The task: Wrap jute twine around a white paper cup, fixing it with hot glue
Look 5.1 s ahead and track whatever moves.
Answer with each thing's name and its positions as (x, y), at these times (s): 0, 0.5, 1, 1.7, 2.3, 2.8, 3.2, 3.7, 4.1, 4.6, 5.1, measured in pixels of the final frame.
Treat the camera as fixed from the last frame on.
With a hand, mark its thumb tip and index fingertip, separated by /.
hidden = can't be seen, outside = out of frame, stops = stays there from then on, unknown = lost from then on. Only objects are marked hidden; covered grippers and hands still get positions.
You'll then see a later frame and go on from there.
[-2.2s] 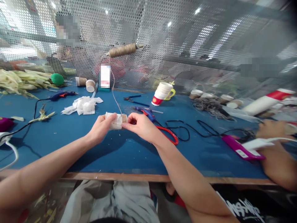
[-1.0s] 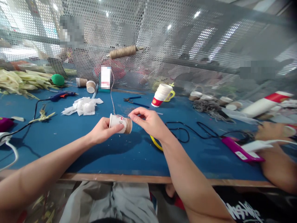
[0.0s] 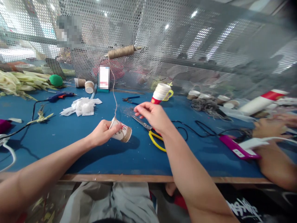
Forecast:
white paper cup with twine band: (122, 131) (119, 129) (117, 124) stops
blue hot glue gun: (144, 111) (144, 111) (145, 110) (141, 121) (142, 122) (142, 122) (141, 122) (141, 122) (141, 123) (142, 121) (142, 119)
left hand: (123, 125)/(121, 135) (120, 124)/(120, 131) (118, 120)/(117, 129) (116, 119)/(112, 128) (116, 118)/(113, 127) (116, 118)/(114, 127) (116, 118)/(114, 127) (116, 118)/(114, 126) (116, 118)/(115, 126) (116, 119)/(113, 128) (117, 120)/(113, 129)
right hand: (137, 107)/(135, 110) (146, 117)/(146, 116) (139, 119)/(139, 121) (137, 128)/(142, 133) (137, 129)/(143, 135) (137, 130)/(143, 135) (136, 129)/(143, 135) (137, 130)/(143, 136) (137, 131)/(143, 138) (137, 128)/(143, 134) (137, 128)/(143, 134)

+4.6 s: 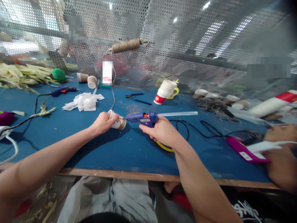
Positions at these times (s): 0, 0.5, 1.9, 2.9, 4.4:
blue hot glue gun: (146, 118) (145, 116) (145, 116) (146, 118) (148, 109)
right hand: (140, 126)/(146, 132) (140, 126)/(146, 132) (139, 125)/(146, 131) (140, 126)/(146, 133) (147, 108)/(151, 112)

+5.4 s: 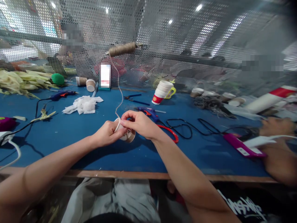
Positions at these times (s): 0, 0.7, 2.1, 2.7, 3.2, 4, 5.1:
white paper cup with twine band: (125, 133) (123, 128) (122, 127) (122, 126) (122, 126) (117, 119) (118, 118)
jute twine strand: (122, 95) (122, 94) (118, 93) (118, 94) (117, 93) (112, 93) (113, 94)
left hand: (126, 129)/(122, 136) (123, 121)/(126, 129) (122, 122)/(119, 134) (122, 124)/(121, 134) (122, 122)/(121, 132) (117, 110)/(120, 119) (121, 122)/(122, 125)
right hand: (120, 122)/(123, 123) (128, 113)/(127, 111) (126, 116)/(125, 115) (127, 117)/(125, 116) (128, 114)/(124, 113) (125, 118)/(127, 121) (126, 120)/(129, 118)

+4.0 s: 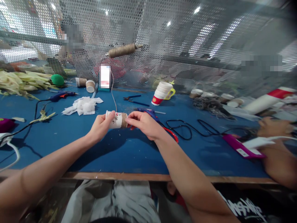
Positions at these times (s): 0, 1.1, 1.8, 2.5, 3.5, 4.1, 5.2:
blue hot glue gun: (148, 113) (148, 113) hidden hidden (146, 111) (144, 114) (140, 122)
left hand: (117, 112)/(120, 121) (121, 123)/(122, 126) (122, 124)/(124, 128) (123, 120)/(123, 122) (121, 121)/(119, 126) (118, 118)/(115, 124) (118, 117)/(117, 122)
right hand: (125, 120)/(127, 122) (126, 122)/(129, 120) (128, 114)/(131, 117) (133, 113)/(130, 115) (149, 117)/(149, 117) (138, 123)/(141, 126) (137, 128)/(144, 134)

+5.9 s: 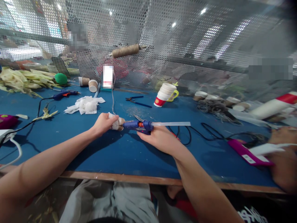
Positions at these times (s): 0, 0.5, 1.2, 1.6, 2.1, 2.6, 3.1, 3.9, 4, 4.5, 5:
blue hot glue gun: (141, 126) (142, 123) (144, 120) (144, 119) (145, 120) (144, 122) (143, 125) (145, 122) (146, 122) (147, 119) (147, 118)
right hand: (139, 132)/(139, 132) (140, 129)/(144, 133) (140, 127)/(147, 133) (139, 127)/(146, 132) (140, 128)/(146, 133) (141, 129)/(148, 135) (141, 131)/(146, 137) (141, 129)/(149, 135) (142, 128)/(149, 134) (142, 127)/(149, 132) (141, 126)/(147, 132)

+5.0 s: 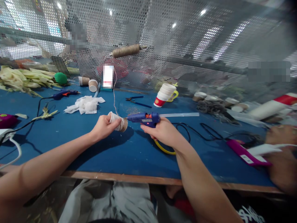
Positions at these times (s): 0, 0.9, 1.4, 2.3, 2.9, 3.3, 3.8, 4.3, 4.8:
white paper cup with twine band: (118, 123) (119, 122) (120, 123) (121, 127) (124, 128) stops
blue hot glue gun: (147, 118) (157, 107) (147, 110) hidden hidden hidden (151, 111) stops
jute twine strand: (114, 96) (114, 95) (115, 94) (122, 92) (122, 94) stops
left hand: (120, 120)/(118, 127) (121, 120)/(119, 126) (122, 122)/(120, 128) (125, 119)/(121, 126) (127, 122)/(125, 130) (126, 123)/(125, 131) (125, 125)/(124, 131) (126, 127)/(124, 133) (125, 127)/(123, 135)
right hand: (141, 126)/(147, 132) (150, 110)/(153, 114) (147, 107)/(149, 111) (131, 110)/(134, 112) (130, 111)/(132, 114) (130, 111)/(131, 114) (128, 115)/(130, 117) (127, 117)/(129, 119) (126, 118)/(129, 120)

